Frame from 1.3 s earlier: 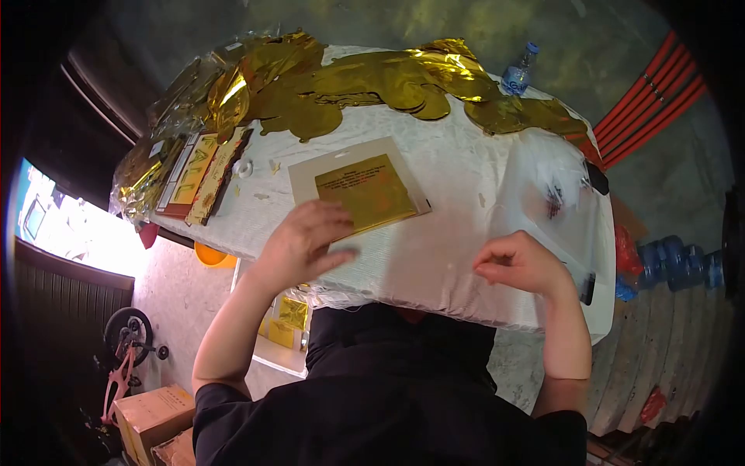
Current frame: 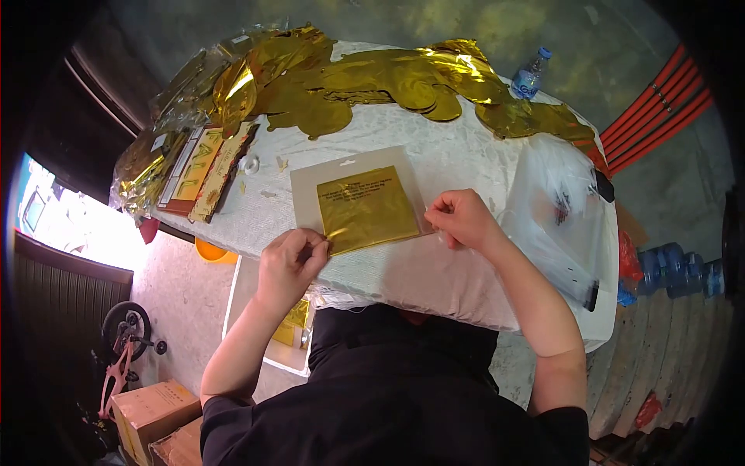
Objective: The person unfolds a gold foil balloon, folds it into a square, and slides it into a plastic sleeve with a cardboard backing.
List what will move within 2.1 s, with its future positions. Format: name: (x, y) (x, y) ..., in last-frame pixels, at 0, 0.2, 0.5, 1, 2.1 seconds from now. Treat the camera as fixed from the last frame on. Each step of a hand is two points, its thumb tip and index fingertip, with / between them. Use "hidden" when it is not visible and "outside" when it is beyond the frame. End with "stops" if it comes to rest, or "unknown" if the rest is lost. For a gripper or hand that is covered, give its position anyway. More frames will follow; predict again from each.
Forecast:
plastic sleeve with cardboard backing and folded gold balloon: (361, 203) (359, 204) (360, 204) (348, 212) (373, 154)
left hand: (322, 245)/(316, 246) (322, 244)/(316, 242) (311, 247)/(299, 238) (307, 270)/(300, 262) (297, 222)/(286, 197)
right hand: (428, 215)/(433, 221) (426, 214)/(431, 220) (425, 216)/(431, 218) (421, 214)/(429, 209) (437, 202)/(426, 182)

